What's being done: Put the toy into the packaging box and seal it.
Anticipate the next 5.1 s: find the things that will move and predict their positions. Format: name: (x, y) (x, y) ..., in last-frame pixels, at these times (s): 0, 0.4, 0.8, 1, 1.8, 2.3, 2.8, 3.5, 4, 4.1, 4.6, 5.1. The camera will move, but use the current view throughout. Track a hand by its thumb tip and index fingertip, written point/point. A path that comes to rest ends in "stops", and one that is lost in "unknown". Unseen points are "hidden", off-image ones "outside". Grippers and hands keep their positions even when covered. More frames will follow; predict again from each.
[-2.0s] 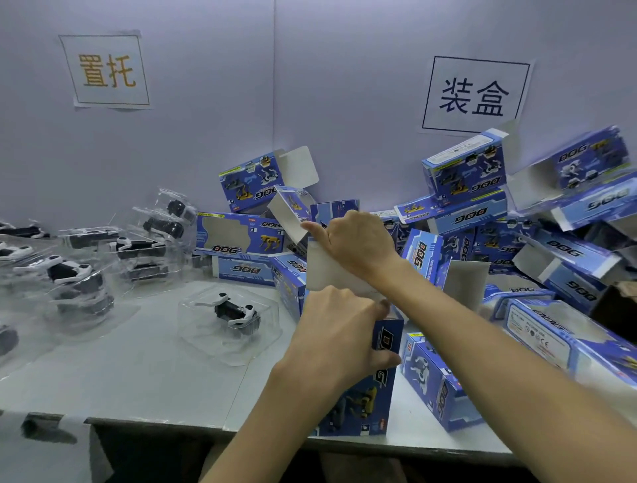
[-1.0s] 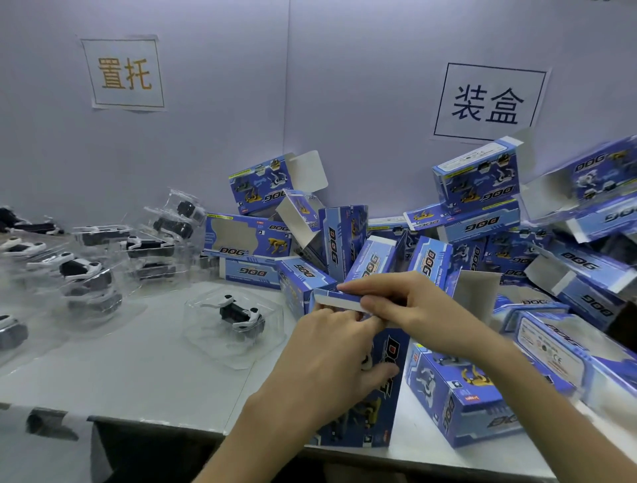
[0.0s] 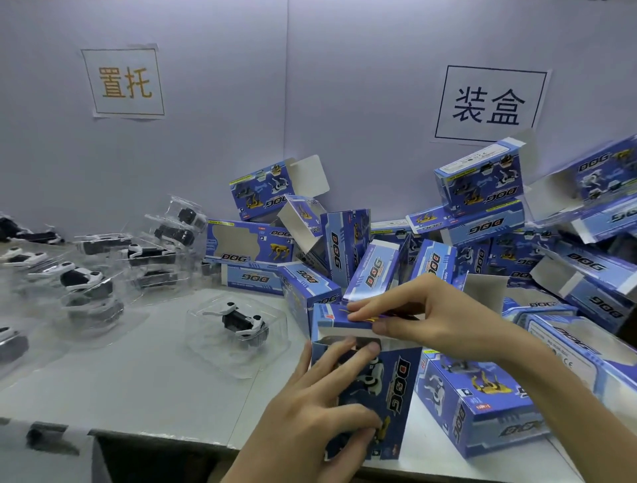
blue DOG toy box: (368, 386) (366, 387) (365, 386) (364, 388) (367, 390) (365, 390) (364, 393) (348, 389) (348, 388) (349, 390) (347, 388) (370, 377)
left hand: (379, 426)/(386, 438) (367, 418)/(377, 423) (368, 413)/(378, 416) (365, 409)/(376, 411) (385, 374)/(395, 380) (377, 351)/(388, 357) (379, 357)/(390, 365) (326, 343)/(338, 319) (322, 335)/(328, 321) (322, 335)/(328, 322) (319, 336)/(324, 321) (359, 375)/(345, 310)
right hand: (371, 325)/(348, 315) (368, 328)/(344, 319) (366, 326)/(344, 321) (372, 329)/(338, 324) (381, 323)/(387, 329) (395, 328)/(395, 322) (399, 330)/(396, 330) (384, 350)/(383, 338) (386, 349)/(389, 347) (387, 348)/(387, 344) (382, 357)/(382, 338) (444, 330)/(423, 319)

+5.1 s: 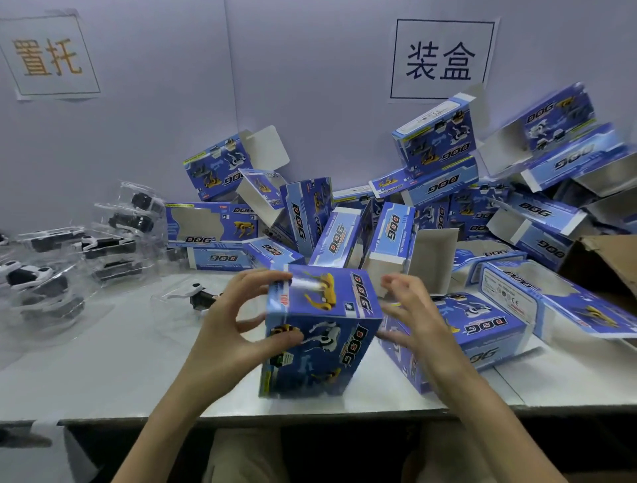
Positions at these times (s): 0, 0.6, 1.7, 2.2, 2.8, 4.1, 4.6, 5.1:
blue DOG toy box: (318, 332) (481, 316) hidden hidden hidden hidden hidden hidden
blue DOG toy box: (468, 334) (468, 334) (450, 350) (396, 349) (360, 341) (353, 330) (306, 341) (307, 335)
left hand: (308, 331)/(291, 273) (365, 427)/(368, 368) (368, 440)/(356, 361) (415, 410)/(354, 286) (406, 378)/(318, 280) (380, 399)/(308, 298) (311, 369)/(249, 296) (308, 362)/(271, 307)
right hand: (386, 280)/(373, 274) (554, 369)/(493, 350) (479, 317)/(489, 308) (395, 334)/(386, 284) (398, 349)/(404, 294) (423, 278)/(406, 250) (342, 348)/(355, 305) (295, 380)/(333, 314)

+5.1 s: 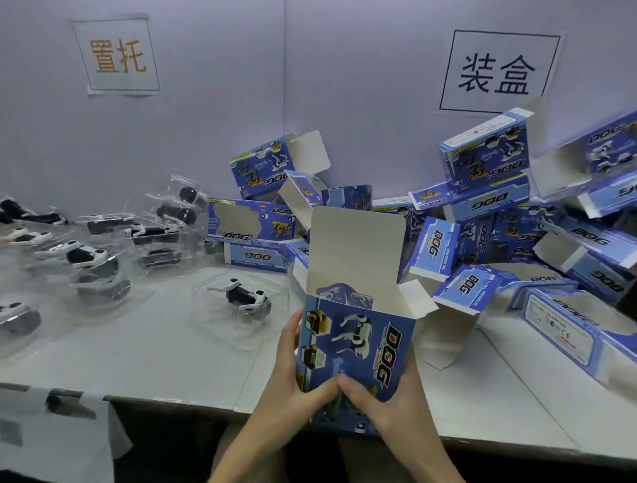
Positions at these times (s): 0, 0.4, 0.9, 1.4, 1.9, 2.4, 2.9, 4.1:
blue DOG toy box: (353, 344) (185, 270) (131, 288) (183, 281) (298, 289) (323, 336) (319, 295) (373, 348)
toy robot dog in clear tray: (245, 302) (245, 301) (245, 300) (336, 282) (419, 297) (414, 337) (301, 246) hidden
left hand: (349, 371)/(312, 310) (249, 320)/(219, 291) (184, 311)/(156, 313) (214, 324)/(144, 307) (296, 334)/(258, 272) (296, 366)/(297, 295) (335, 336)/(295, 285) (343, 331)/(310, 284)
right hand: (337, 388)/(376, 325) (295, 341)/(320, 284) (231, 326)/(263, 293) (365, 315)/(379, 275) (455, 348)/(466, 295) (441, 377)/(432, 283) (481, 318)/(474, 302) (329, 284)/(360, 300)

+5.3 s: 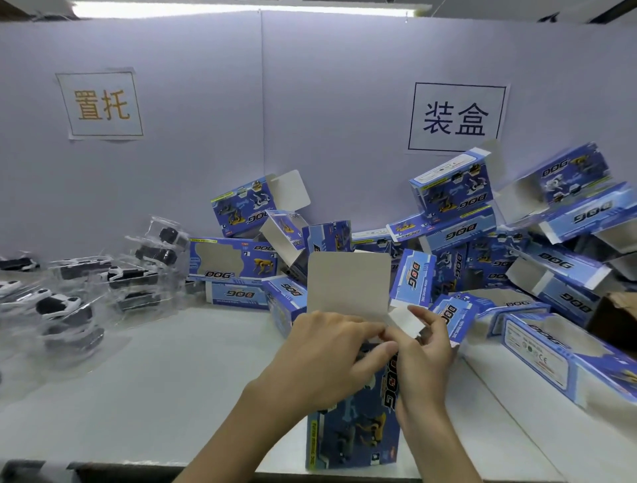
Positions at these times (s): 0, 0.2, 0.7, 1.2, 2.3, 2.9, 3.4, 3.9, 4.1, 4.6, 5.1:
blue DOG toy box: (353, 398) (355, 398) (358, 398) (361, 396) (358, 401) (362, 404) (362, 402) (369, 400) (367, 399) (364, 399) (359, 392)
left hand: (395, 336)/(387, 330) (389, 335)/(388, 327) (397, 351)/(383, 318) (395, 356)/(384, 333) (387, 365)/(381, 335) (392, 363)/(394, 326) (386, 362)/(386, 329) (379, 373)/(379, 334) (369, 363)/(376, 348) (357, 390)/(359, 391) (327, 350)/(324, 324)
right hand: (383, 326)/(406, 304) (393, 326)/(387, 304) (385, 333)/(384, 313) (349, 205)/(334, 224) (312, 233)/(337, 269) (306, 257)/(346, 280) (340, 270)/(337, 282) (351, 310)/(330, 301) (351, 312)/(332, 304) (358, 330)/(357, 334) (393, 323)/(374, 269)

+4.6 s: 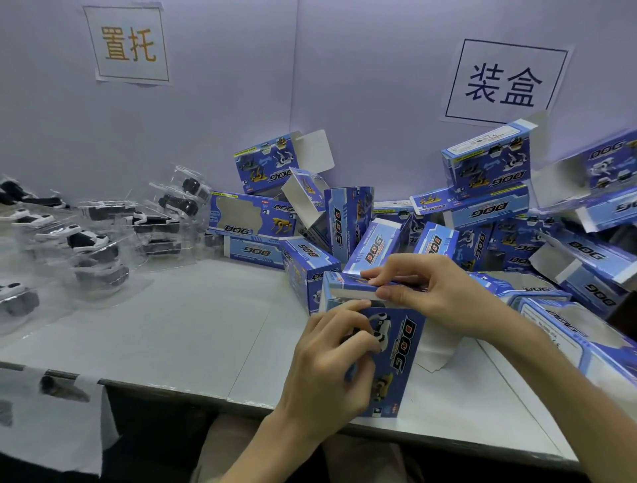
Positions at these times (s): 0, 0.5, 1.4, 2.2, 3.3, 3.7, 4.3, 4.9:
blue DOG toy box: (376, 354) (371, 347) (382, 347) (375, 354) (379, 362) (376, 361) (373, 360) (359, 351)
left hand: (370, 344)/(372, 346) (343, 305)/(343, 281) (415, 359)/(376, 302) (361, 344)/(369, 303) (378, 319)/(391, 307) (378, 319)/(399, 304) (389, 318)/(408, 303) (323, 299)/(330, 280)
right hand: (376, 290)/(375, 293) (413, 287)/(398, 233) (416, 274)/(381, 279) (373, 301)/(353, 284) (410, 310)/(393, 296) (405, 299)/(390, 294) (407, 304)/(416, 310) (399, 332)/(410, 323)

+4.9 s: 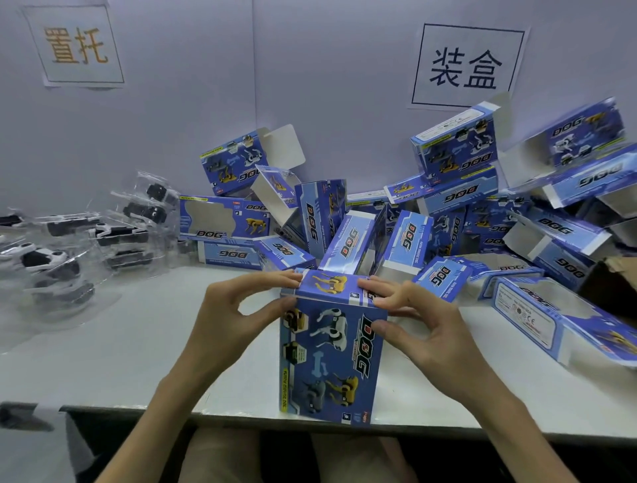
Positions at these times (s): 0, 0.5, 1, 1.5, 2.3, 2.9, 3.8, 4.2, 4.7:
blue DOG toy box: (330, 349) (330, 350) (331, 347) (329, 351) (371, 348) outside hidden hidden hidden
open blue DOG toy box: (555, 319) (555, 319) (555, 319) (555, 319) (555, 319) (555, 319) (586, 319) (512, 389) (390, 326)
left hand: (290, 299)/(296, 279) (284, 301)/(295, 285) (294, 293)/(298, 284) (299, 294)/(300, 289) (358, 389)/(389, 351) (327, 379)/(321, 321) (332, 378)/(333, 370) (420, 342)/(388, 369) (325, 297)/(322, 330)
right hand: (370, 325)/(380, 314) (368, 319)/(357, 291) (369, 314)/(356, 297) (347, 302)/(334, 291) (455, 333)/(403, 328) outside outside (489, 284)/(486, 282) (422, 339)/(428, 238)

